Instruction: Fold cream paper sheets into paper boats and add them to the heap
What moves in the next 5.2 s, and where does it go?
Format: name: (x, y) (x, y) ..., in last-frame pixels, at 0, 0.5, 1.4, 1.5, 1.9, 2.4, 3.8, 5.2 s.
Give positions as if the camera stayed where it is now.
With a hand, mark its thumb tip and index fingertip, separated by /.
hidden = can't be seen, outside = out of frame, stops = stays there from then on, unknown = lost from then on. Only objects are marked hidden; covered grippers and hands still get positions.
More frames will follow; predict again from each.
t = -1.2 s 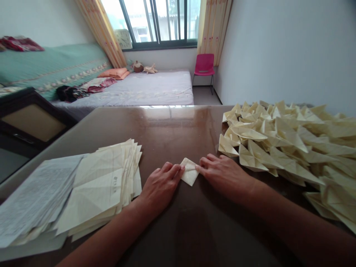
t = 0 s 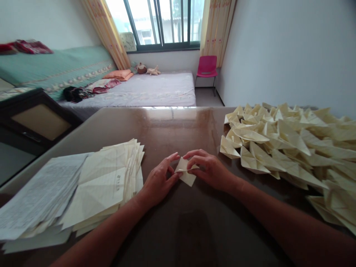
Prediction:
cream paper folded into a boat: (186, 171) (186, 164) (187, 164) (187, 165) (186, 165) (188, 163) (184, 164) (198, 173)
left hand: (180, 173)/(178, 154) (180, 167)/(177, 162) (180, 165)/(183, 160) (179, 164)/(183, 158) (179, 164)/(183, 158) (181, 173)/(189, 164) (177, 171)/(179, 165) (199, 178)/(197, 163)
right hand: (190, 171)/(190, 173) (189, 167)/(191, 166) (195, 163)/(194, 162) (195, 162)/(195, 162) (193, 162)/(191, 158) (197, 171)/(189, 162) (190, 172)/(189, 161) (198, 174)/(196, 163)

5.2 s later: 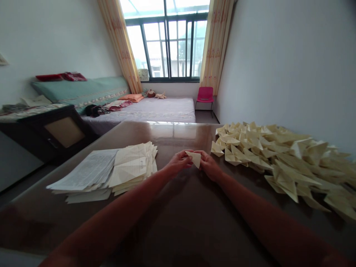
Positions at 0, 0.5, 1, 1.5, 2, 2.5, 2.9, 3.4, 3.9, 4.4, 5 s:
cream paper folded into a boat: (195, 159) (189, 162) (190, 164) (190, 167) (190, 166) (191, 167) (192, 167) (192, 167) (193, 169) stops
left hand: (195, 157)/(194, 153) (192, 157)/(193, 155) (192, 159)/(195, 152) (193, 158)/(196, 151) (192, 159)/(195, 153) (192, 160)/(194, 154) (193, 165)/(193, 154) (190, 166)/(195, 159) (189, 167)/(190, 164) (190, 170)/(191, 170) (191, 175)/(195, 176)
right hand: (195, 159)/(194, 155) (193, 159)/(194, 155) (190, 162)/(192, 157) (189, 164)/(192, 160) (190, 164)/(190, 161) (192, 165)/(188, 161) (192, 168)/(190, 162) (195, 166)/(191, 162) (195, 167)/(194, 165) (196, 170)/(194, 169) (197, 172)/(196, 170)

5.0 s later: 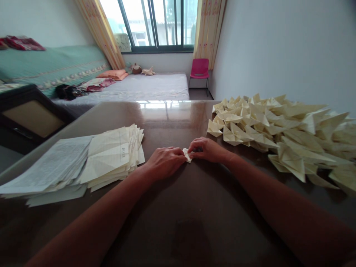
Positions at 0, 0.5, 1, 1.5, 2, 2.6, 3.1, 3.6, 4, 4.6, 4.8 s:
cream paper folded into a boat: (187, 155) (187, 155) (185, 151) (185, 151) (184, 151) (183, 144) (185, 142) (181, 142) (183, 144) stops
left hand: (183, 161)/(189, 162) (184, 159)/(181, 155) (182, 156)/(177, 158) (183, 149)/(177, 156) (182, 147)/(182, 148) (177, 139)/(175, 141) (177, 143)/(172, 144) (182, 146)/(179, 139) (183, 146)/(180, 141) (183, 150)/(182, 147) (183, 150)/(183, 147)
right hand: (190, 156)/(190, 153) (186, 159)/(188, 150) (185, 159)/(191, 158) (184, 157)/(187, 156) (186, 148)/(187, 149) (190, 141)/(191, 142) (193, 139)/(199, 137) (190, 142)/(194, 140) (187, 148)/(188, 139) (186, 148)/(186, 149) (187, 149)/(187, 149)

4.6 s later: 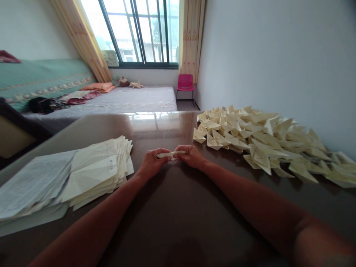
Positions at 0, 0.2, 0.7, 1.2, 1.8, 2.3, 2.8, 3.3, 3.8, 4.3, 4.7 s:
cream paper folded into a boat: (171, 154) (172, 154) (172, 158) (185, 155) (346, 164) (330, 173) hidden hidden hidden hidden hidden
cream paper boat: (199, 136) (199, 136) (199, 136) (199, 136) (199, 136) (199, 136) (199, 136) (196, 137) outside (346, 164) hidden
left hand: (171, 157)/(170, 155) (171, 158)/(171, 155) (160, 159)/(160, 158) (173, 163)/(176, 151) (175, 167)/(179, 164) (176, 167)/(179, 165) (177, 167)/(180, 166) (176, 168)/(180, 167) (175, 166)/(180, 165) (175, 164)/(178, 164) (168, 169)/(170, 164)
right hand: (174, 156)/(175, 157) (175, 156)/(175, 157) (181, 160)/(181, 152) (197, 158)/(194, 159) outside (347, 183)/(344, 181) (296, 163)/(292, 153) (202, 140)/(202, 142) outside (339, 165)/(332, 164) (331, 163)/(332, 157)

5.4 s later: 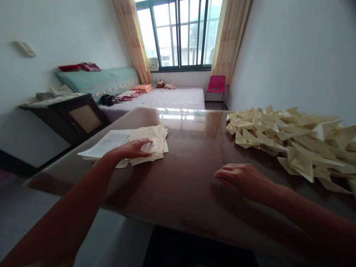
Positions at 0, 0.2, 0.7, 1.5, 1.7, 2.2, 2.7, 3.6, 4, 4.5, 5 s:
creased cream paper sheet with print: (144, 139) (144, 139) (199, 148) (199, 144) (199, 145) (199, 144) (198, 142) (202, 142) (202, 149) (199, 146) (197, 147)
left hand: (153, 155)/(152, 143) (148, 147)/(150, 144) (212, 164)/(213, 164) (191, 145)/(191, 134) (192, 145)/(194, 143) (190, 147)/(192, 145) (203, 161)/(206, 154) (194, 153)/(196, 151) (194, 156)/(199, 157) (187, 156)/(195, 160) (186, 158)/(193, 158)
right hand: (223, 179)/(218, 182) (211, 178)/(209, 182) (210, 162)/(206, 160) (210, 149)/(211, 147) (212, 149)/(207, 144) (212, 148)/(207, 147) (212, 148)/(208, 146) (212, 151)/(208, 149) (208, 161)/(208, 164) (206, 149)/(206, 150) (204, 144)/(205, 146)

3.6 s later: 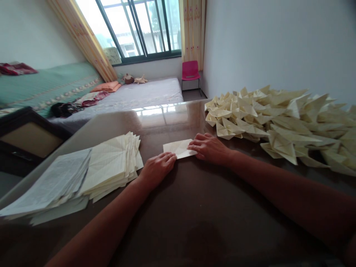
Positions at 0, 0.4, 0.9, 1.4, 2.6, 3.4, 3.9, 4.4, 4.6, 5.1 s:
creased cream paper sheet with print: (180, 149) (181, 160) (180, 156) (179, 156) (179, 155) (181, 152) (179, 155) (180, 154) (181, 154) (180, 148)
left hand: (174, 162)/(177, 158) (174, 167)/(181, 166) (165, 170)/(177, 171) (165, 172)/(174, 170) (178, 182)/(182, 161) (178, 181)/(182, 161) (174, 181)/(179, 164) (174, 168)/(176, 167) (174, 167)/(174, 156) (172, 162)/(172, 143)
right hand: (194, 154)/(190, 152) (191, 171)/(192, 173) (187, 154)/(187, 154) (184, 148)/(186, 149) (183, 148)/(188, 149) (179, 182)/(174, 158) (190, 179)/(188, 154) (185, 158)/(183, 141) (186, 156)/(183, 140) (188, 143)/(184, 134)

